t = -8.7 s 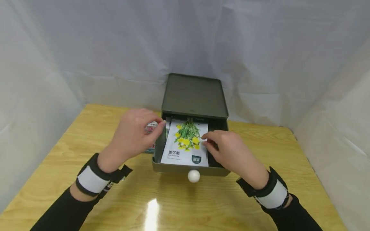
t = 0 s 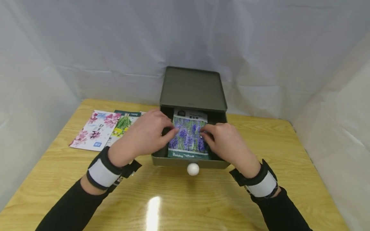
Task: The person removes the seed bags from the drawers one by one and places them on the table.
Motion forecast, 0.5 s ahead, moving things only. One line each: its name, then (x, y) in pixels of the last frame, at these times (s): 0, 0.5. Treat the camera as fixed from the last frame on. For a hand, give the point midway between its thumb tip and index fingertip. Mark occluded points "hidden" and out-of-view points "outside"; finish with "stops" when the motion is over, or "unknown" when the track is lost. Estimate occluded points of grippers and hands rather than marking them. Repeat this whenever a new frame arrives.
lavender seed packet: (188, 134) (196, 135)
left hand: (172, 131) (181, 135)

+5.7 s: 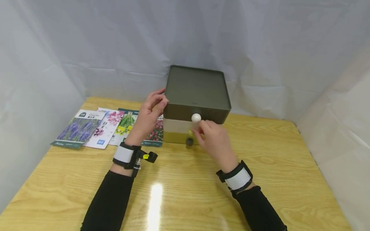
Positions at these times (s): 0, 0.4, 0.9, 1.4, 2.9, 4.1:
white drawer with yellow knob: (188, 127) (192, 128) (193, 132) (193, 141) (191, 152) (191, 152)
multicolored rose-like lisianthus seed packet: hidden hidden (197, 132) (197, 132) (197, 132) (192, 148)
right hand: (191, 131) (185, 132) (187, 140) (187, 157) (193, 160) (198, 152)

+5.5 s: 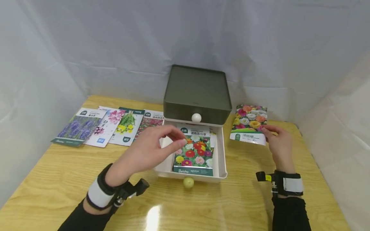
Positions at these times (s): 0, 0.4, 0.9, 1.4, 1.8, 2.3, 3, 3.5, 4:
multicolored rose-like lisianthus seed packet: (250, 124) (234, 130) stops
colorful zinnia seed packet: (194, 151) (194, 151) (194, 151) (194, 151) (193, 150) (193, 148) (218, 150) (261, 124) (254, 137)
left hand: (180, 140) (177, 136) (175, 136) (176, 151) (176, 153) (176, 144) (187, 149) (186, 144) (185, 145)
right hand: (257, 126) (237, 133) (231, 132) (206, 144) (200, 151) (200, 148) (229, 141) (268, 123) (261, 132)

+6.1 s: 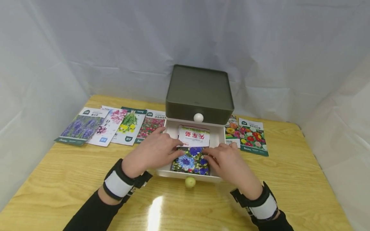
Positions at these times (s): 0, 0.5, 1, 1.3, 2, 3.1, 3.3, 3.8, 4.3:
blue cornflower seed packet: (192, 151) (195, 147) (219, 146) (267, 123) (277, 140) stops
left hand: (179, 150) (179, 141) (187, 150) (187, 147) (183, 139) (177, 145) (179, 151) stops
right hand: (198, 154) (203, 152) (233, 144) (275, 126) (285, 141) (206, 146) (201, 151) stops

